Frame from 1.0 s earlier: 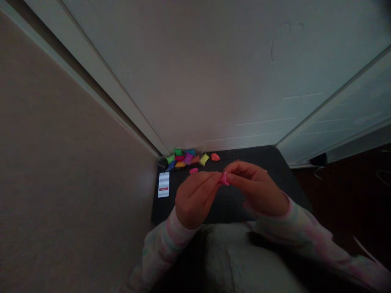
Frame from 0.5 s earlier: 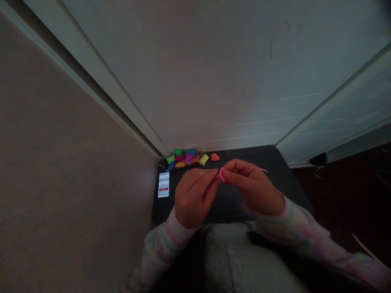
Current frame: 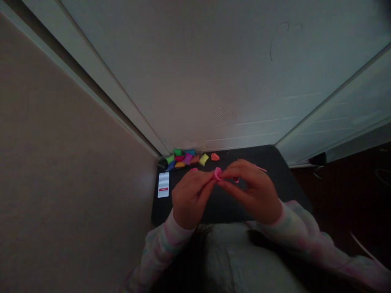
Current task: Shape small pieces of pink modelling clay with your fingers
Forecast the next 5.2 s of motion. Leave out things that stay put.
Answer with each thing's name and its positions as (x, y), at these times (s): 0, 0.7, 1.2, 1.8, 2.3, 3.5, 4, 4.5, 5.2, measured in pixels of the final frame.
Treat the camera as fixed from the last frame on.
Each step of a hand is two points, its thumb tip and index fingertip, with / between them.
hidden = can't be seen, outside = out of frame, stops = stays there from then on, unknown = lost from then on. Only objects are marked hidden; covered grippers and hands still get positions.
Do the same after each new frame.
pink clay cone: (218, 174) (220, 174) (221, 174) (215, 171) (216, 177) (221, 189) (222, 192) (221, 194) (218, 190)
left hand: (214, 181)/(219, 176) (215, 181)/(220, 178) (215, 180)/(220, 174) (215, 176)/(215, 170) (213, 180)/(213, 173) (217, 190)/(217, 187) (220, 192)/(218, 189) (222, 195)/(216, 188) (218, 189)/(214, 184)
right hand: (219, 183)/(218, 179) (221, 180)/(221, 182) (220, 177)/(222, 180) (221, 179)/(214, 174) (225, 177)/(219, 176) (223, 187)/(221, 188) (223, 188)/(220, 192) (220, 194)/(221, 195) (216, 192)/(213, 192)

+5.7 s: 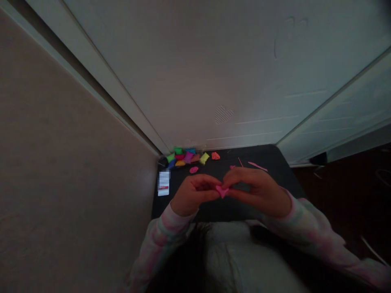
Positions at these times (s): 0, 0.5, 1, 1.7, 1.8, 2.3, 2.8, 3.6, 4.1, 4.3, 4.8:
pink clay cone: (222, 191) (224, 195) (224, 189) (222, 188) (222, 188) (224, 184) (223, 178) (223, 184) stops
left hand: (223, 197)/(220, 185) (224, 198)/(221, 195) (223, 195)/(227, 188) (222, 193)/(224, 189) (221, 192)/(224, 190) (219, 189)/(225, 183) (213, 184)/(220, 176) (219, 186)/(221, 184) (216, 186)/(221, 186) (216, 186)/(221, 185) (220, 189)/(220, 187)
right hand: (224, 193)/(222, 194) (224, 196)/(224, 191) (223, 191)/(228, 184) (221, 189)/(223, 184) (220, 189)/(222, 185) (223, 185)/(224, 182) (224, 179)/(225, 176) (221, 184)/(223, 182) (221, 185)/(223, 187) (222, 182)/(221, 182) (219, 184)/(220, 184)

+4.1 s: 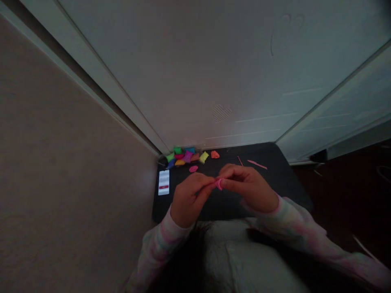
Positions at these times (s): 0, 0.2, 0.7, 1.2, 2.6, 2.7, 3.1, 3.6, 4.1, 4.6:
pink clay cone: (219, 184) (220, 182) (219, 184) (221, 186) (212, 178) (212, 178) (212, 178) (212, 177) (211, 177) (211, 174)
left hand: (213, 185)/(218, 184) (214, 185)/(218, 184) (218, 188)/(218, 186) (219, 192)/(220, 191) (210, 184)/(211, 183) (210, 184)/(211, 183) (209, 184)/(211, 183) (210, 183)/(210, 188) (209, 183)/(211, 184) (208, 182)/(210, 181)
right hand: (217, 184)/(219, 186) (218, 181)/(218, 181) (216, 183)/(217, 183) (218, 187)/(220, 187) (219, 182)/(214, 181) (219, 183)/(215, 182) (217, 184)/(214, 181) (217, 182)/(215, 185) (218, 181)/(215, 183) (216, 180)/(215, 176)

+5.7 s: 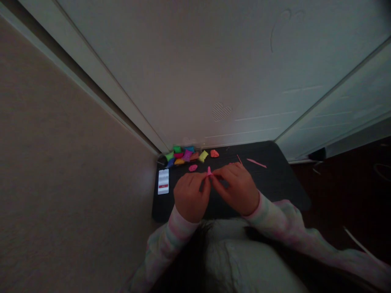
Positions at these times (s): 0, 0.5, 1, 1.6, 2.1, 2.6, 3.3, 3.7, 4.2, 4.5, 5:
pink clay cone: (210, 172) (210, 171) (211, 172) (211, 173) (217, 177) (217, 181) (213, 175) stops
left hand: (207, 177)/(208, 177) (207, 177)/(207, 174) (208, 178)/(209, 175) (207, 178)/(209, 178) (209, 182)/(214, 172) (213, 184)/(214, 181) (212, 181)/(210, 176) stops
right hand: (211, 176)/(212, 179) (212, 176)/(213, 178) (214, 176)/(211, 174) (214, 176)/(210, 173) (214, 177)/(215, 177) (217, 179)/(219, 178) (214, 179)/(214, 180) (218, 178)/(214, 179) stops

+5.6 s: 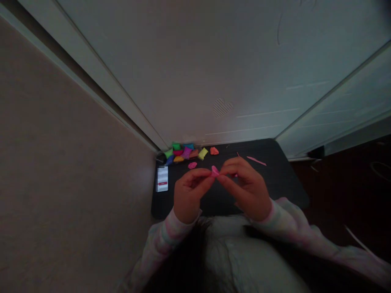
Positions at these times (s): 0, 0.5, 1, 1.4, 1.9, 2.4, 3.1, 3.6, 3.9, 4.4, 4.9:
pink clay cone: (215, 172) (216, 174) (215, 174) (217, 179) (217, 183) (218, 185) (219, 180) stops
left hand: (213, 179)/(210, 174) (215, 180)/(212, 176) (212, 179)/(209, 175) (215, 180)/(213, 176) (216, 184)/(213, 179) (219, 187)/(212, 181) (214, 183)/(218, 176) (214, 183)/(217, 177) (213, 183)/(216, 177) (211, 182)/(216, 180) (212, 179)/(214, 178)
right hand: (219, 177)/(218, 178) (220, 179)/(216, 180) (224, 182)/(214, 179) (216, 178)/(216, 179) (215, 182)/(218, 184) (215, 184)/(218, 185) (215, 180)/(220, 180) (214, 181)/(218, 181) stops

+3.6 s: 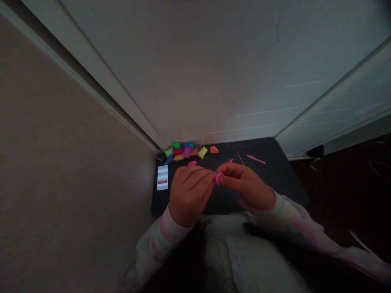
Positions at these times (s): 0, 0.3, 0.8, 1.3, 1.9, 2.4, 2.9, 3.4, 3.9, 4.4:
pink clay cone: (219, 178) (217, 177) (216, 177) (216, 177) (218, 176) (219, 176) (219, 176) (223, 187) stops
left hand: (213, 181)/(217, 175) (213, 181)/(216, 175) (211, 179)/(216, 177) (212, 177)/(214, 176) (211, 176)/(213, 173) (213, 178)/(213, 176) (214, 179)/(214, 177) (219, 192)/(222, 183) (221, 189)/(225, 185) (221, 187)/(222, 187)
right hand: (214, 179)/(218, 179) (213, 179)/(218, 178) (212, 178)/(218, 178) (212, 177)/(218, 177) (215, 178)/(219, 177) (216, 177)/(221, 176) (217, 177)/(221, 176) (223, 188)/(223, 180) (221, 187)/(221, 177) (222, 185)/(224, 181)

